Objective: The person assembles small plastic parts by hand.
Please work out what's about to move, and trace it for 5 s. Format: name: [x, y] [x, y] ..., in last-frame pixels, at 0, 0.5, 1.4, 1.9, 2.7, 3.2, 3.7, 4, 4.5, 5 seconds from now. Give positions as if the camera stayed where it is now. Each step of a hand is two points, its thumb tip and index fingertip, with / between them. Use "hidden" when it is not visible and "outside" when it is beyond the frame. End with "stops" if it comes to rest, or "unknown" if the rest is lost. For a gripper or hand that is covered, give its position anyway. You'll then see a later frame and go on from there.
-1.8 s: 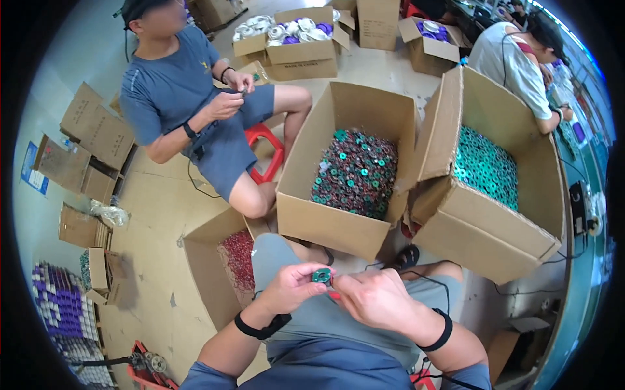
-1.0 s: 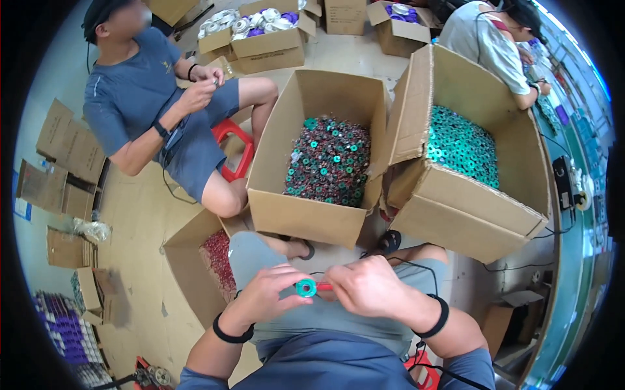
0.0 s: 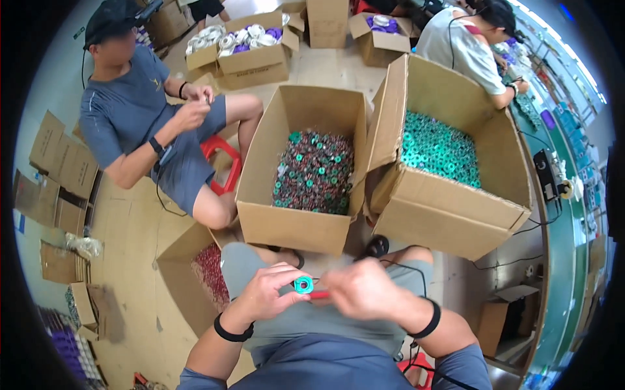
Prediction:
green ring-shaped coil part: [304, 285] [304, 287] [303, 300] [307, 298] [309, 300] [305, 300] [310, 309] [306, 304] [302, 302] [307, 305]
left hand: [308, 298]/[306, 280] [308, 303]/[305, 284] [309, 310]/[311, 291] [311, 311]/[312, 293] [311, 314]/[314, 294] [311, 313]/[313, 294] [312, 318]/[313, 299] stops
right hand: [328, 287]/[332, 287] [326, 298]/[328, 296] [332, 300]/[329, 300] [333, 308]/[328, 305] [334, 309]/[333, 309] [337, 302]/[338, 302] [334, 311]/[328, 311] [332, 316]/[330, 316] [330, 319]/[324, 317] [338, 306]/[337, 306]

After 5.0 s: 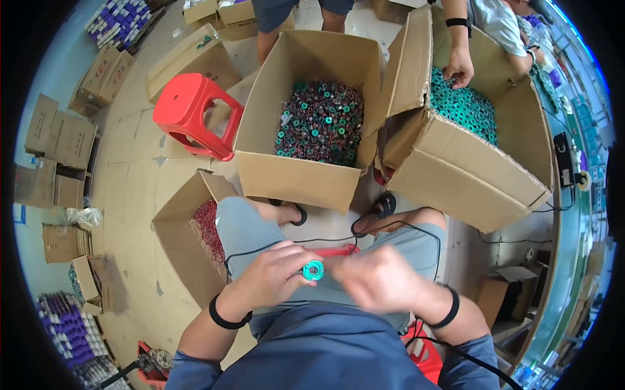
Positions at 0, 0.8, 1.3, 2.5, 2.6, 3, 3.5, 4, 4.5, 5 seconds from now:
green ring-shaped coil part: [312, 270] [281, 286] [271, 298] [479, 227] [519, 195] [525, 59] [438, 121] [420, 130] [414, 132] [417, 125]
thin copper wire: [329, 272] [334, 211] hidden hidden hidden hidden hidden hidden hidden hidden
left hand: [317, 285]/[318, 264] [287, 299]/[288, 274] [281, 310]/[275, 291] [255, 219]/[247, 201] [262, 222]/[253, 202] [256, 208]/[251, 196] [257, 199]/[253, 190] stops
right hand: [348, 272]/[348, 273] [336, 217]/[324, 215] [250, 268]/[243, 240] [478, 253]/[472, 208] [520, 221]/[515, 175] [523, 67]/[517, 58] [444, 128]/[436, 120] [425, 143]/[423, 133] [419, 145]/[418, 134] [417, 143]/[417, 134]

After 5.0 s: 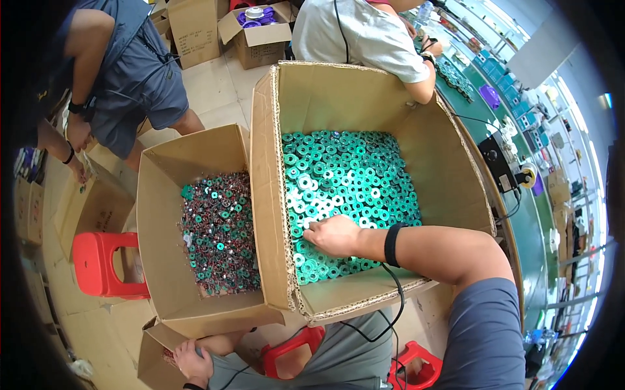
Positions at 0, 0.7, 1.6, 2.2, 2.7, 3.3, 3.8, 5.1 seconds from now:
green ring-shaped coil part: hidden hidden hidden [252, 246] [216, 320] outside [271, 389] outside
left hand: [204, 352]/[194, 343] [208, 351]/[198, 345] [207, 365]/[196, 353] [203, 366]/[195, 353] [220, 352]/[209, 341] outside outside/[275, 386] outside
right hand: [318, 247]/[314, 236] outside/[310, 387] [251, 241]/[261, 233] [249, 237]/[253, 239] [224, 327]/[225, 332] outside outside/[313, 388] outside

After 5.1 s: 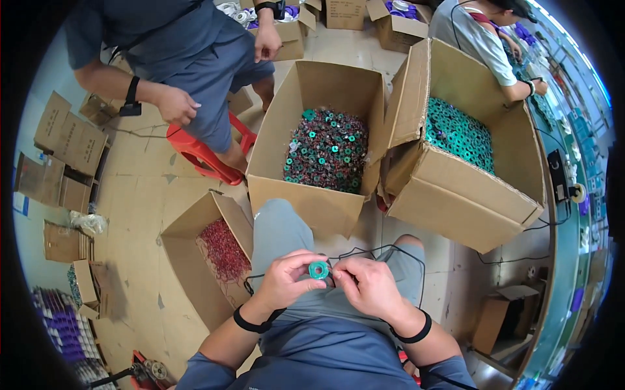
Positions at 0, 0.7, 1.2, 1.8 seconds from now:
right hand: [336, 275]/[338, 274] [344, 273]/[350, 271] [343, 275]/[348, 271] [345, 285]/[348, 282]

